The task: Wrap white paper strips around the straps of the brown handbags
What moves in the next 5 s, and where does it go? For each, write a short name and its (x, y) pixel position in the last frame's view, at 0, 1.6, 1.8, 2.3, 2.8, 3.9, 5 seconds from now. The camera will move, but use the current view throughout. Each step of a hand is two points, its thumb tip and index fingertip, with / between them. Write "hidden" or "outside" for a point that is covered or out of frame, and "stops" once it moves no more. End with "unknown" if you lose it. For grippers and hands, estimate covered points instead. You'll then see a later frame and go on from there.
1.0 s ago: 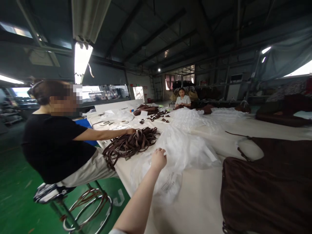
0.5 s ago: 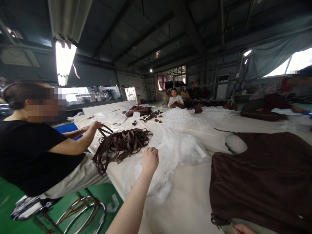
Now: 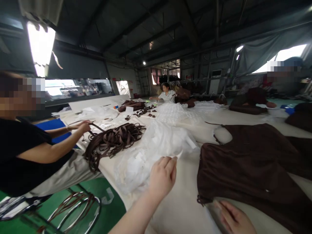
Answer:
brown handbag: hidden (255, 186) (259, 186) (260, 189) (260, 188) (264, 188) (263, 189)
white paper strip: (178, 156) hidden (178, 227) outside outside (188, 228) outside

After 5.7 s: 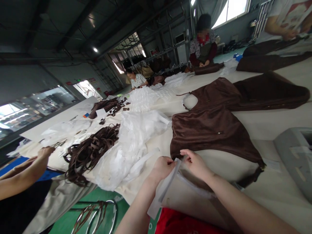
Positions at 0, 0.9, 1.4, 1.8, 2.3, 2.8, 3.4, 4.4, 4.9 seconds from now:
white paper strip: (163, 187) (171, 183) (171, 187) (166, 187) (167, 186) (180, 159) (179, 161) (172, 188) (171, 175)
left hand: (176, 162)/(173, 171) (179, 158)/(179, 165) (180, 159)/(179, 165) (176, 159)/(176, 167) (177, 156)/(178, 162) (180, 167)/(181, 159) (178, 159)/(178, 163) (177, 165)/(178, 173) (180, 161)/(181, 168)
right hand: (187, 161)/(179, 153) (187, 156)/(185, 154) (186, 155)/(184, 157) (185, 159)/(181, 159) (179, 159)/(180, 165) (182, 162)/(182, 166) (181, 158)/(181, 164) (183, 161)/(181, 162) (185, 162)/(180, 160)

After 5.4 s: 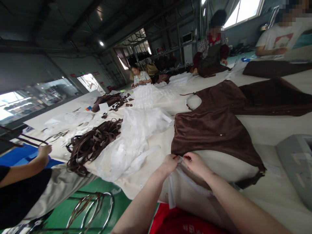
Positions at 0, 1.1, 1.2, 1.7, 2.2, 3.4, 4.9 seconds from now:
brown handbag: (212, 135) (200, 133) (199, 133) (199, 134) (204, 136) (206, 134) (209, 139)
white paper strip: (173, 179) (178, 158) (178, 157) (177, 157) (169, 180) (172, 184) (180, 171)
left hand: (179, 157)/(180, 164) (178, 157)/(178, 163) (178, 157)/(178, 164) (178, 157)/(178, 164) (177, 157)/(178, 165) (177, 155)/(177, 163) (177, 174)/(179, 173)
right hand: (183, 158)/(183, 161) outside outside outside outside (179, 161)/(180, 164) (182, 169)/(184, 173)

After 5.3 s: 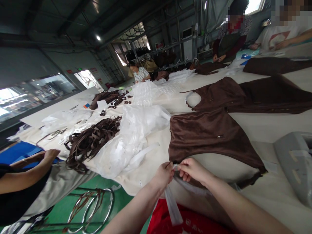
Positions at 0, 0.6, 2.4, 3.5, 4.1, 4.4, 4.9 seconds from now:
brown handbag: (210, 137) (209, 138) hidden (202, 140) (208, 137) (202, 136) (192, 134)
white paper strip: (140, 154) (140, 154) (140, 154) (155, 145) (176, 155) (171, 164) (161, 170)

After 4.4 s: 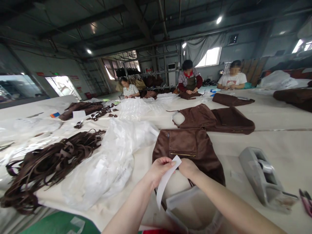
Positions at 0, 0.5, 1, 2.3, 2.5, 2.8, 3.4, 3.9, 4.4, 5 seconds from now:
brown handbag: (189, 151) (181, 148) (184, 149) (183, 148) (183, 149) (185, 149) (184, 148) (184, 149) (182, 148) (181, 148)
white paper strip: (165, 179) (154, 187) (159, 179) (164, 178) (169, 168) (164, 179) (164, 184) (166, 180) (169, 178) (174, 171)
left hand: (176, 162)/(173, 164) (166, 169)/(163, 176) (164, 172)/(162, 176) (173, 162)/(172, 166) (172, 160)/(171, 165) (173, 161)/(170, 167) (177, 163)/(174, 169) (179, 161)/(175, 167) (177, 160)/(177, 165) (181, 156)/(181, 159)

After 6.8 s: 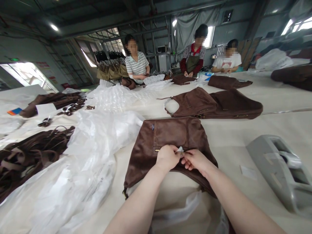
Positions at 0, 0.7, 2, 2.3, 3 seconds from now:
brown handbag: (170, 144) (168, 145) (164, 147) (164, 147) (166, 149)
white paper strip: (180, 151) (180, 155) (180, 155) (180, 154) (179, 158)
left hand: (179, 152)/(180, 155) (177, 160)/(178, 156) (177, 158)/(180, 164) stops
right hand: (182, 154)/(181, 159) (182, 155)/(182, 160) outside unknown

